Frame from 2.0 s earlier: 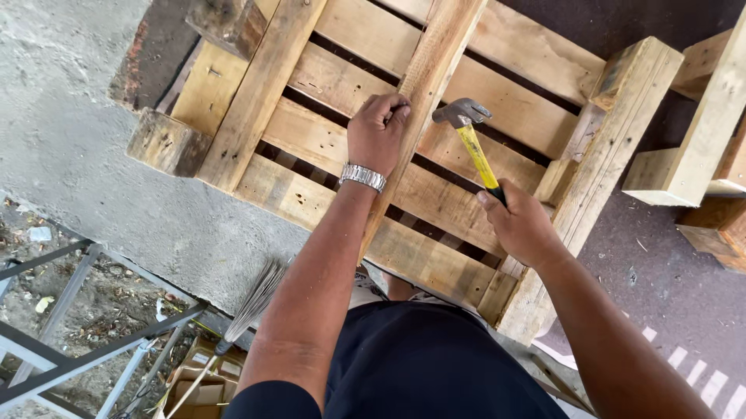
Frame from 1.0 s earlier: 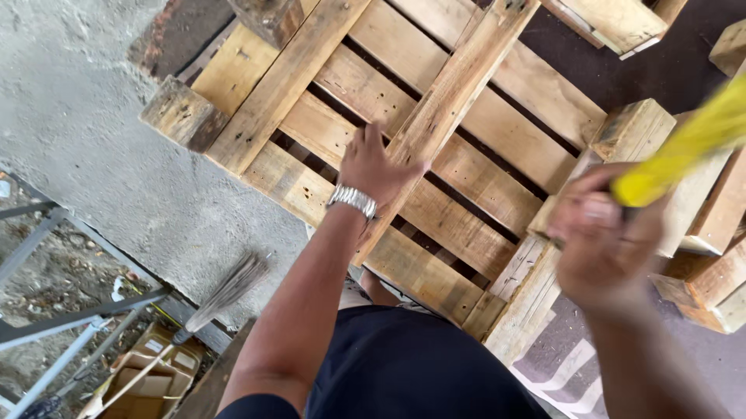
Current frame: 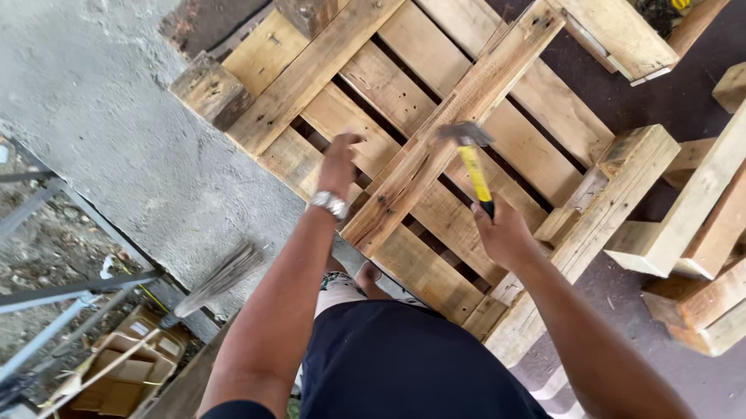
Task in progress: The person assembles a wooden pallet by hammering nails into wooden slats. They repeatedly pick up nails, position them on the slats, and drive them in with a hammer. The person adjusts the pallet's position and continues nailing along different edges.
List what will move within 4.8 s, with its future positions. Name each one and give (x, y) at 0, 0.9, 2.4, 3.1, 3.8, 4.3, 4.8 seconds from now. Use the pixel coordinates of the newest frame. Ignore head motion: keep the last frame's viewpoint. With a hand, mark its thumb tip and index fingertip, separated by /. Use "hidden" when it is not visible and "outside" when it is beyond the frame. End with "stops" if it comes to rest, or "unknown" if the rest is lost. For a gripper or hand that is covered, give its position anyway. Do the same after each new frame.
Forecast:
claw hammer with yellow and black handle: (472, 165) (480, 171) (439, 225) (417, 229) (607, 278) (656, 277) (419, 236)
left hand: (354, 157)/(359, 137) (294, 245)/(299, 240) (374, 212)/(375, 204) (375, 212)/(374, 199) (359, 236)/(346, 200) stops
right hand: (494, 194)/(507, 183) (491, 207)/(513, 193) (449, 269)/(453, 276) (445, 274)/(452, 280) (520, 264)/(513, 267) (481, 263)/(484, 272) (439, 261)/(455, 271)

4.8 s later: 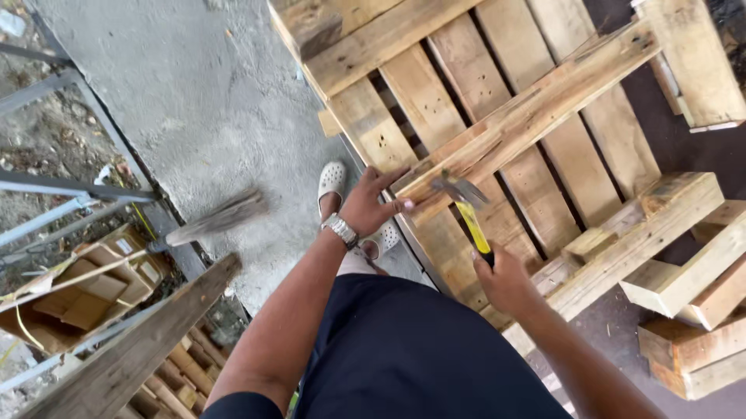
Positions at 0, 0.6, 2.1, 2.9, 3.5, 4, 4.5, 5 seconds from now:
claw hammer with yellow and black handle: (471, 221) (466, 230) (388, 54) (314, 89) (208, 46) (197, 9) outside outside
loose pale wooden plank: (396, 33) (396, 33) outside outside outside outside outside outside
left hand: (410, 208)/(404, 168) (406, 171)/(390, 128) (337, 10)/(341, 7) outside outside outside/(369, 8) outside/(353, 15) outside/(284, 32)
right hand: (487, 249)/(497, 263) (473, 265)/(482, 265) (331, 69)/(346, 86) (251, 53)/(264, 85) outside outside outside outside

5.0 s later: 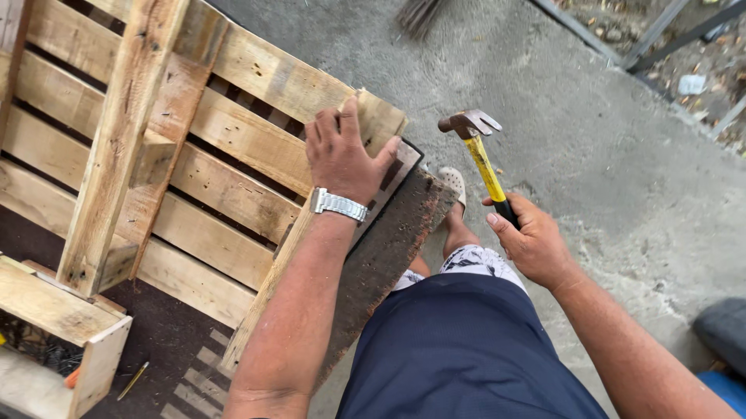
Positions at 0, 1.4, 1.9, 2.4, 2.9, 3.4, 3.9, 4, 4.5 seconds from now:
claw hammer with yellow and black handle: (481, 163) (478, 128) (512, 203) (494, 176) (546, 156) (467, 186) (470, 190) (474, 182) (546, 180)
loose pale wooden plank: (312, 233) (327, 252) (389, 257) (368, 280) (368, 281) (371, 282) (370, 278) (367, 281) (363, 305)
left hand: (396, 143)/(353, 96) (363, 247)/(335, 213) (407, 245)/(390, 230) (407, 246)/(382, 218) (415, 251)/(382, 218) (414, 249)/(383, 217) (415, 255)/(383, 218) (415, 257)/(380, 221) (407, 272)/(382, 255)
right hand: (489, 218)/(485, 206) (495, 183)/(485, 172) (517, 253)/(513, 247) (516, 235)/(518, 229) (514, 213)/(524, 208) (497, 219)/(512, 215) (501, 210)/(515, 205) (496, 211)/(512, 206) (547, 211)/(557, 225)

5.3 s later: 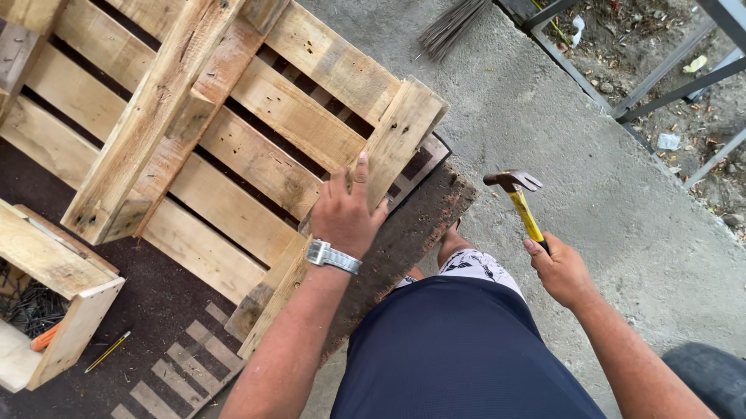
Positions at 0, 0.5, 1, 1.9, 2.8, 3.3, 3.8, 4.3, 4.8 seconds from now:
claw hammer with yellow and black handle: (523, 212) (526, 181) (513, 174) (453, 130) (488, 140) (481, 143) (454, 105) (467, 98) (487, 117)
loose pale wooden plank: (342, 221) (346, 211) (351, 205) (338, 223) stops
handful of dark nails: hidden hidden hidden hidden (393, 150) (384, 155) (405, 183) hidden hidden
single steel nail: hidden hidden hidden hidden hidden hidden (405, 171) (401, 144) (410, 139)
left hand: (389, 205)/(364, 152) (383, 200)/(367, 146) (385, 200)/(366, 147) (381, 203)/(345, 169) (386, 134)/(388, 127) (379, 136)/(380, 129) (401, 175)/(399, 160) (408, 150)/(401, 157) (425, 155)/(400, 140)
right hand: (527, 241)/(535, 258) (527, 215)/(533, 228) (516, 209)/(519, 220) (448, 168)/(453, 166) (487, 184)/(486, 185) (493, 190)/(497, 192) (479, 147)/(484, 145) (486, 148)/(496, 144) (505, 161)/(512, 163)

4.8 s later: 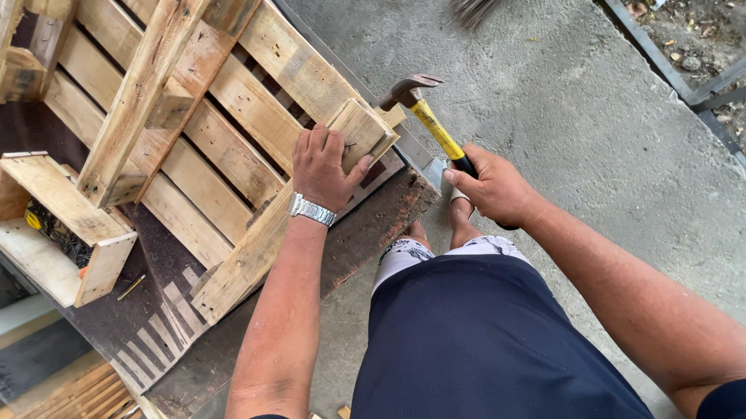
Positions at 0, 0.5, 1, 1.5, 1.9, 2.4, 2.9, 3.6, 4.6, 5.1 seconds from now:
claw hammer with yellow and black handle: (434, 126) (442, 138) (461, 132) (442, 135) (427, 144) (410, 151) (468, 141) (445, 144) (439, 139) (431, 146)
single steel nail: (350, 144) (351, 150) (350, 134) (359, 133) (361, 131) (363, 134) stops
left hand: (369, 160)/(342, 144) (369, 168)/(343, 152) (348, 139)/(348, 136) (367, 133)/(367, 130) (370, 133)/(366, 127) (369, 136)/(364, 130) (378, 165)/(327, 123) (368, 176)/(334, 125) stops
right hand: (446, 174)/(459, 176) (459, 179)/(460, 191) (476, 172)/(478, 185) (468, 179)/(480, 189) (446, 183)/(454, 171) (449, 187)/(462, 181) (489, 181)/(507, 188) (464, 179)/(467, 195) (456, 174)/(455, 193) (452, 181)/(453, 198)

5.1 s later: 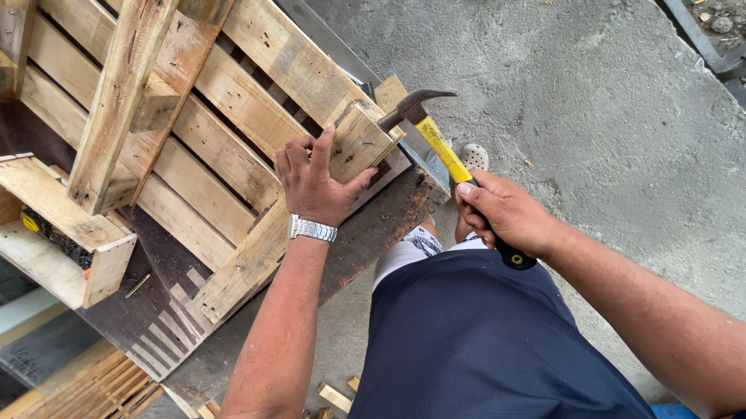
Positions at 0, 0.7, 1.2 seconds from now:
claw hammer with yellow and black handle: (441, 148) (437, 174) (440, 167)
loose pale wooden plank: (294, 214) (280, 220) (277, 225)
right hand: (463, 187)/(465, 206) (457, 217)/(473, 211) (453, 218)/(471, 215)

